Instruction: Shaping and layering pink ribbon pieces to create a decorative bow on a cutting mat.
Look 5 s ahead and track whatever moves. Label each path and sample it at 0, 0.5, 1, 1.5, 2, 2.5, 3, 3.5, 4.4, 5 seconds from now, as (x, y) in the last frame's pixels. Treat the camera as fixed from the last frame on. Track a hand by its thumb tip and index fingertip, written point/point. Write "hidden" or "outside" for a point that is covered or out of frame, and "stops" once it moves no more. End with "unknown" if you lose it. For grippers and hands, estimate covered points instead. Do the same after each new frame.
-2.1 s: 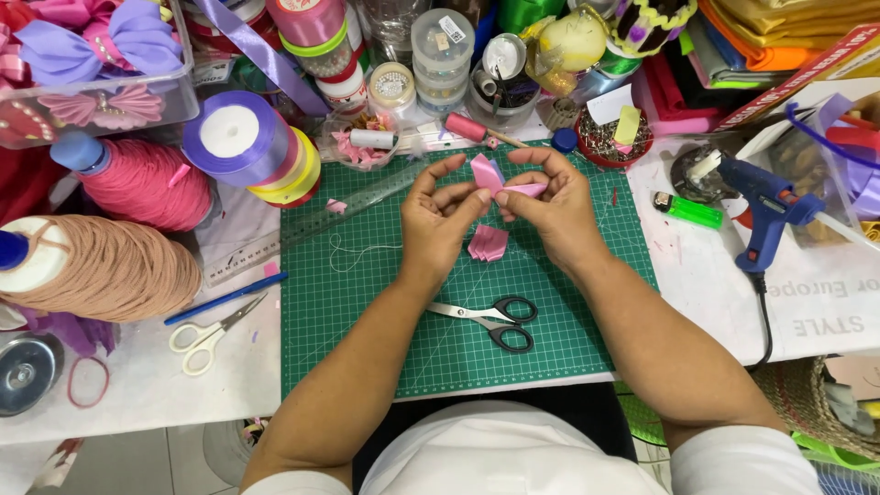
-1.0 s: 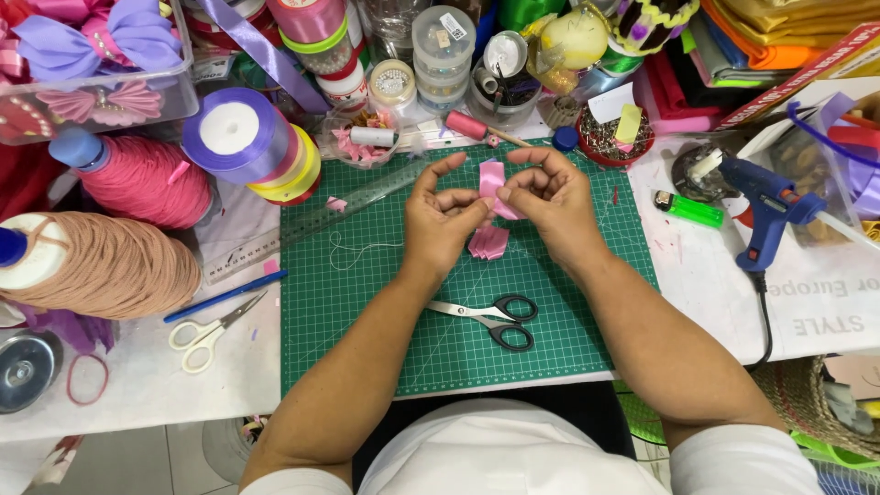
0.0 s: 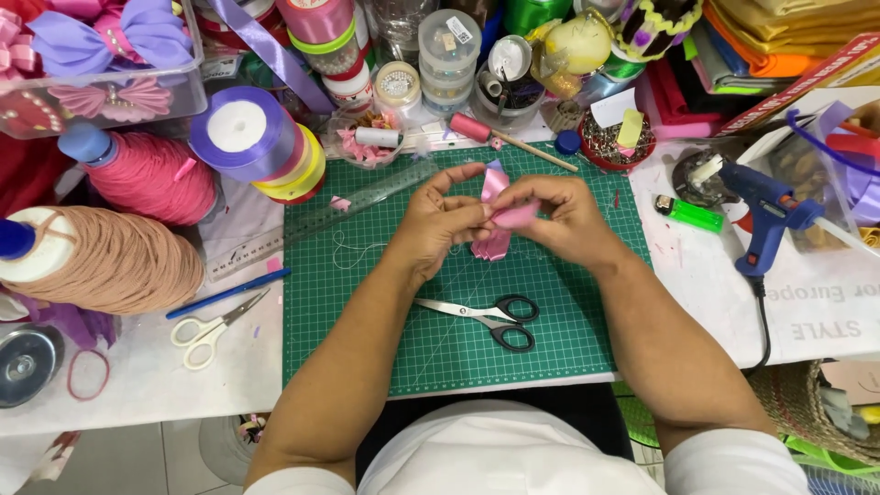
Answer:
pink satin ribbon strip: (502, 199) (503, 184) (504, 180) (505, 179) (509, 183) (505, 177) (489, 180) (489, 181) (496, 185) (496, 185)
left hand: (490, 213)/(482, 170) (493, 207)/(477, 157) (492, 207)/(477, 155) (498, 207)/(480, 153) (500, 209)/(481, 154) (489, 197)/(469, 155) (479, 191)/(452, 150) (479, 192)/(451, 147) (492, 198)/(461, 150) (494, 198)/(462, 150)
right hand: (490, 221)/(487, 205) (488, 204)/(496, 202) (494, 197)/(501, 196) (495, 197)/(508, 190) (505, 189)/(519, 166) (518, 182)/(529, 175) (506, 189)/(513, 181) (501, 194)/(507, 177) (494, 206)/(504, 180) (494, 206)/(504, 179)

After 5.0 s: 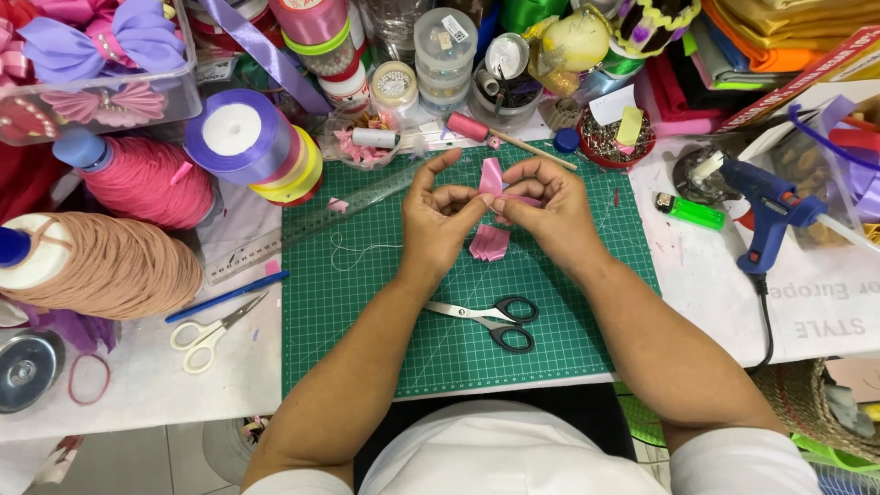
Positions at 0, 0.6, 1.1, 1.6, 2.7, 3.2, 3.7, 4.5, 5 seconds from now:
left hand: (492, 199)/(460, 151) (481, 200)/(467, 164) (487, 206)/(466, 157) (495, 208)/(466, 148) (499, 221)/(474, 146) (500, 219)/(470, 147) (498, 214)/(467, 144) (491, 203)/(449, 140) (493, 214)/(460, 146)
right hand: (493, 207)/(502, 179) (502, 212)/(494, 181) (489, 210)/(491, 201) (492, 198)/(497, 200) (497, 199)/(509, 172) (499, 199)/(516, 165) stops

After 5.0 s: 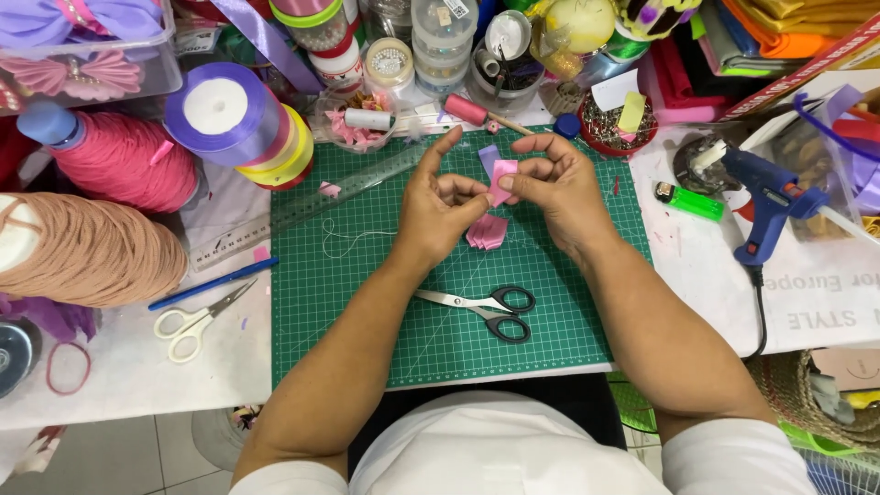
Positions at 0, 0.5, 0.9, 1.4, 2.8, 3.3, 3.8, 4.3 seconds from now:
layered pink ribbon bow piece: (487, 232) (487, 232) (487, 232) (492, 234) (463, 170) (467, 169) (477, 173) (481, 177)
left hand: (491, 201)/(458, 129) (488, 192)/(452, 126) (473, 196)/(471, 182) (491, 238)/(477, 187) (468, 164)/(463, 164) (472, 164)/(464, 167) (486, 174)/(473, 174) (491, 180)/(477, 178)

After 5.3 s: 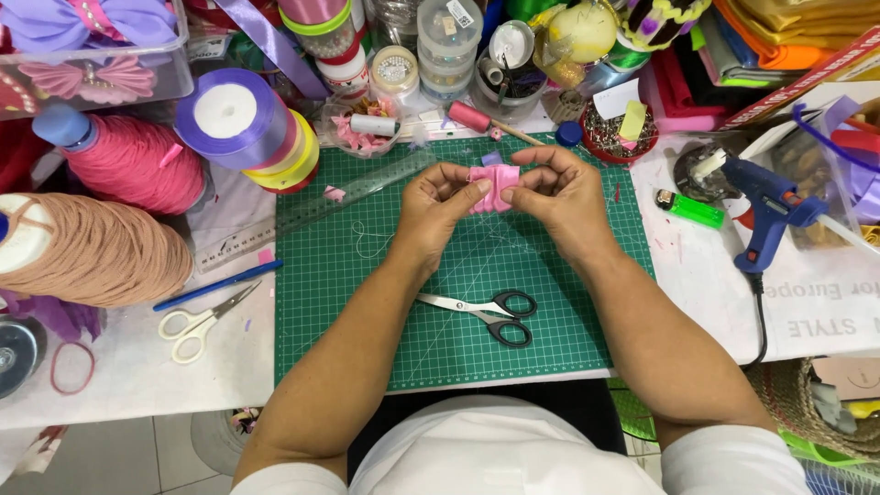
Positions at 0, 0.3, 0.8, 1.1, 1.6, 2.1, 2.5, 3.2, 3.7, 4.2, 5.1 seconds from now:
layered pink ribbon bow piece: (488, 188) (489, 186) (488, 188) (488, 190) (495, 195) (499, 216) (505, 215) (498, 245) (504, 223) (505, 201) (509, 216)
white thread with needle: (370, 239) (370, 239) (370, 239) (370, 239) (370, 239) (456, 213) (458, 219) (376, 233) stops
left hand: (491, 183)/(477, 178) (507, 196)/(485, 176) (497, 196)/(479, 166) (493, 198)/(473, 157) (498, 202)/(478, 155) (435, 153)/(425, 143) (448, 170)/(431, 142) (487, 234)/(490, 175) (494, 213)/(475, 150) (491, 194)/(452, 140) (497, 218)/(467, 154)
right hand: (502, 196)/(515, 158) (500, 198)/(511, 157) (500, 201)/(508, 160) (499, 203)/(508, 161) (496, 197)/(506, 158) (508, 210)/(508, 166) (517, 211)/(513, 162) (503, 241)/(487, 191) (505, 216)/(497, 173) (500, 200)/(504, 161) (506, 221)/(499, 180)

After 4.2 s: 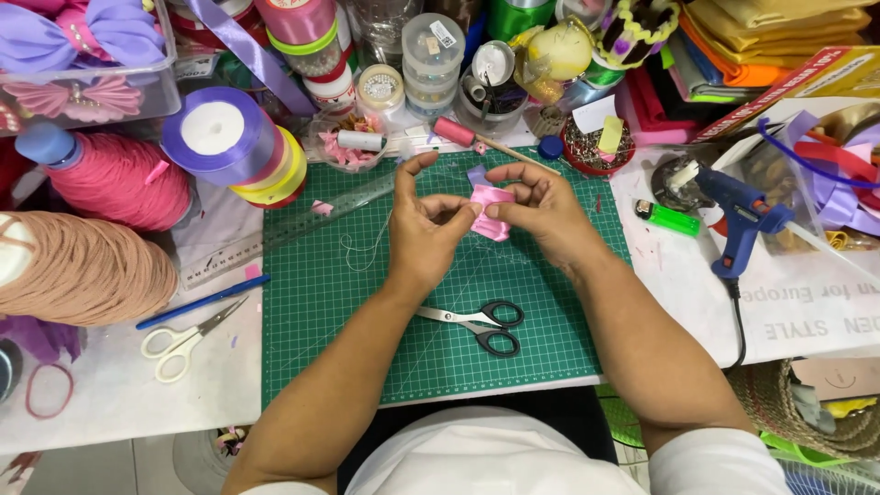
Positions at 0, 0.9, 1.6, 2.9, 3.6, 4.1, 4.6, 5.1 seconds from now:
layered pink ribbon bow piece: (491, 213) (495, 227) (462, 178) (457, 174) (462, 173) (455, 171) (465, 176) (465, 179)
white thread with needle: (363, 247) (363, 247) (481, 245) (465, 226) (464, 221) (468, 222) (465, 221) (464, 229)
left hand: (477, 206)/(437, 155) (484, 229)/(453, 168) (450, 186)/(391, 149) (445, 181)/(381, 153) (453, 182)/(385, 148) (444, 178)/(382, 148) (456, 185)/(389, 153) (455, 186)/(390, 158)
right hand: (486, 212)/(489, 174) (493, 232)/(485, 192) (506, 185)/(511, 174) (473, 212)/(476, 198) (472, 203)/(475, 197) (490, 192)/(489, 192) (473, 207)/(476, 209) (471, 202)/(470, 206)

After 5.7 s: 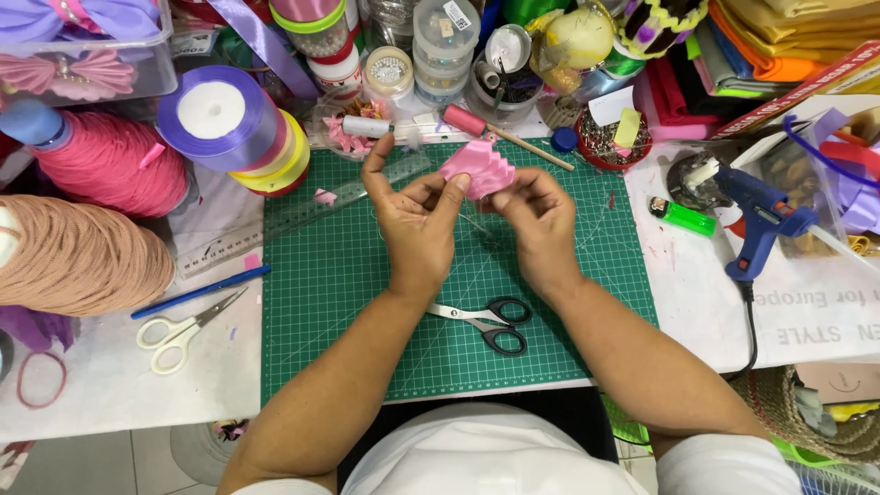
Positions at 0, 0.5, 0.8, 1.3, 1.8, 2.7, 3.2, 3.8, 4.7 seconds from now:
layered pink ribbon bow piece: (477, 169) (503, 190) (505, 192) (510, 202) (509, 205) (508, 207) (509, 209) (511, 206) (511, 202)
white thread with needle: (477, 224) (500, 245) stops
left hand: (463, 179)/(390, 140) (491, 197)/(423, 142) (494, 199)/(427, 140) (497, 205)/(441, 141) (497, 207)/(444, 139) (495, 210)/(440, 133) (499, 213)/(441, 136) stops
right hand: (493, 193)/(496, 183) (529, 180)/(536, 155) (528, 176)/(531, 155) (517, 215)/(506, 169) (517, 213)/(510, 176) (507, 207)/(507, 182) (507, 212)/(499, 181) (509, 212)/(505, 173) (512, 207)/(510, 166)

